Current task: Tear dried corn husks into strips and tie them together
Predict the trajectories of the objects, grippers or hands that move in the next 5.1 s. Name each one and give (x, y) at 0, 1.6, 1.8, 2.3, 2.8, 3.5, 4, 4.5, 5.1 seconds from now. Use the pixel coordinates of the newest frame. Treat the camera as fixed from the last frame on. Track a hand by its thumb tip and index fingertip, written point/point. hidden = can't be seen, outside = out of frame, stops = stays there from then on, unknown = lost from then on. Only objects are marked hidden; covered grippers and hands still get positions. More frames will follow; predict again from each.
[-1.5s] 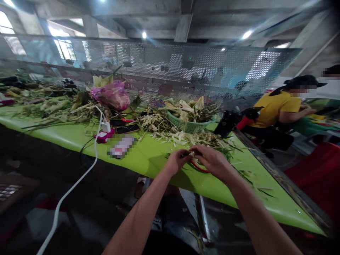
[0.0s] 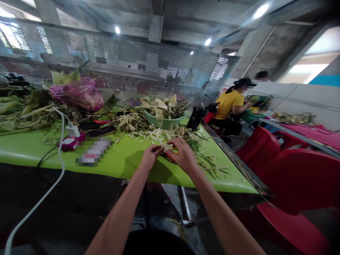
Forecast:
left hand: (166, 148)/(165, 149) (164, 151)/(167, 152) (165, 151)/(168, 153) (163, 150)/(166, 151) (159, 147)/(160, 149) (166, 153)/(170, 158) (167, 158)/(172, 160) (167, 152)/(170, 151) (164, 147)/(163, 151)
right hand: (168, 149)/(167, 144) (173, 147)/(173, 141) (172, 147)/(170, 147) (172, 147)/(172, 148) (173, 148)/(174, 153) (174, 147)/(176, 144) (170, 147)/(170, 148) unknown

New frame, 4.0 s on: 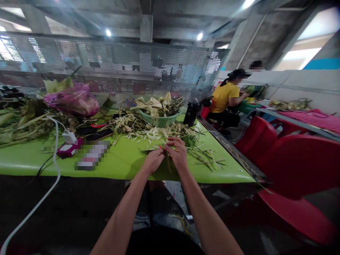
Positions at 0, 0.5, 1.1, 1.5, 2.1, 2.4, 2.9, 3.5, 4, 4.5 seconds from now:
knotted corn husk strips: (165, 149) (164, 148) (159, 147) (156, 145) (157, 146) (156, 145) (157, 146) (157, 146) (157, 146) (159, 148)
left hand: (164, 155)/(169, 157) (163, 150)/(166, 149) (159, 145)/(160, 149) (158, 146)/(158, 145) (158, 146)/(156, 145) (158, 145)/(157, 144) (158, 146)/(159, 145) (158, 146)/(159, 147) (160, 147)/(160, 147) (163, 152)/(164, 151)

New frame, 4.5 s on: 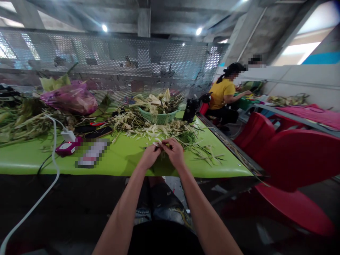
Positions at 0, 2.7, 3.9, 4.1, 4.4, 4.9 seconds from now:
knotted corn husk strips: (159, 145) (152, 143) (157, 141) stops
red and yellow scissors: hidden (163, 143) (174, 141) stops
left hand: (163, 149)/(164, 148) (152, 140)/(156, 145) (156, 142)/(159, 145) (152, 141)/(156, 142) (154, 141)/(155, 142) (154, 142)/(153, 143)
right hand: (163, 144)/(161, 144) (168, 147)/(166, 147) (163, 137)/(164, 135) (160, 142)/(162, 144) (158, 144)/(159, 147) (160, 144)/(160, 148)

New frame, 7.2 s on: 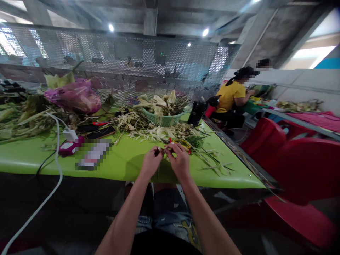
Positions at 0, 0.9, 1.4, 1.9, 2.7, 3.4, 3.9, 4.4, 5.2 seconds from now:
knotted corn husk strips: (163, 150) (170, 153) (170, 157) (167, 153) (167, 154) (157, 146) (157, 149) stops
left hand: (163, 152)/(165, 152) (172, 159)/(172, 154) (170, 166)/(171, 160) (166, 156)/(167, 157) (170, 156)/(169, 157) (156, 145)/(153, 143) (157, 146)/(155, 144) (155, 148)/(153, 147) (157, 148)/(156, 147)
right hand: (167, 149)/(165, 147) (177, 145)/(178, 144) (176, 145)/(176, 145) (170, 149)/(169, 148) (169, 149)/(169, 150) (168, 149)/(177, 138) (162, 152)/(159, 149) (161, 155)/(159, 153) (160, 154)/(159, 153)

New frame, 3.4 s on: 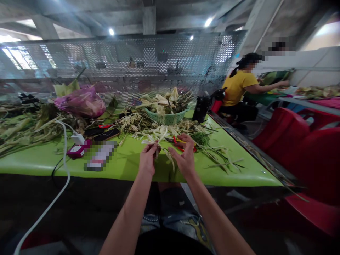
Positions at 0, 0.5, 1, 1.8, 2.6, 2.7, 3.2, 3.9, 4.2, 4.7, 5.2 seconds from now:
knotted corn husk strips: (160, 145) (160, 148) (159, 150) (161, 148) (158, 149) (158, 148) (159, 147) (160, 148) (161, 147) (162, 149) (153, 151)
left hand: (158, 144)/(156, 143) (160, 146)/(158, 144) (157, 148)/(156, 146) (159, 147)/(159, 146) (155, 146)/(154, 146) (155, 146)/(154, 146) (155, 146)/(154, 146) (158, 147)/(156, 147) (153, 143)/(159, 145) (161, 147)/(164, 149) (155, 147)/(152, 152)
right hand: (170, 148)/(180, 137) (165, 152)/(162, 148) (164, 154)/(162, 153) (163, 153)/(162, 152) (162, 152)/(161, 149) (162, 152)/(161, 151) (164, 150)/(163, 150) (163, 150)/(163, 153) (165, 150)/(165, 151) (163, 155)/(161, 155) (172, 146)/(169, 145)

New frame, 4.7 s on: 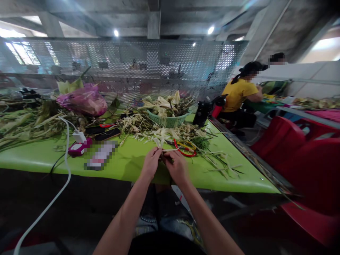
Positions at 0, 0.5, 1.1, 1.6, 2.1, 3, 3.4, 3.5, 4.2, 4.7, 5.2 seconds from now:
knotted corn husk strips: (163, 152) (153, 153) (157, 157) stops
wide pale corn husk piece: hidden hidden (173, 122) (165, 129) (162, 130) (162, 130) (161, 129) (162, 129) (164, 129) stops
left hand: (163, 150)/(165, 151) (156, 149)/(153, 154) (159, 126)/(160, 130) (164, 128)/(166, 133) (163, 130)/(164, 130) (163, 132)/(162, 136) (163, 131)/(161, 136) (163, 131)/(161, 136) (165, 133)/(163, 137) stops
right hand: (164, 158)/(162, 157) (173, 149)/(170, 148) (174, 118)/(174, 120) (171, 132)/(167, 132) (167, 135)/(165, 135) (166, 136)/(164, 135) (165, 135)/(164, 134) (166, 134)/(165, 135) (168, 132)/(167, 132) (167, 134)/(165, 134) (168, 134)/(168, 135)

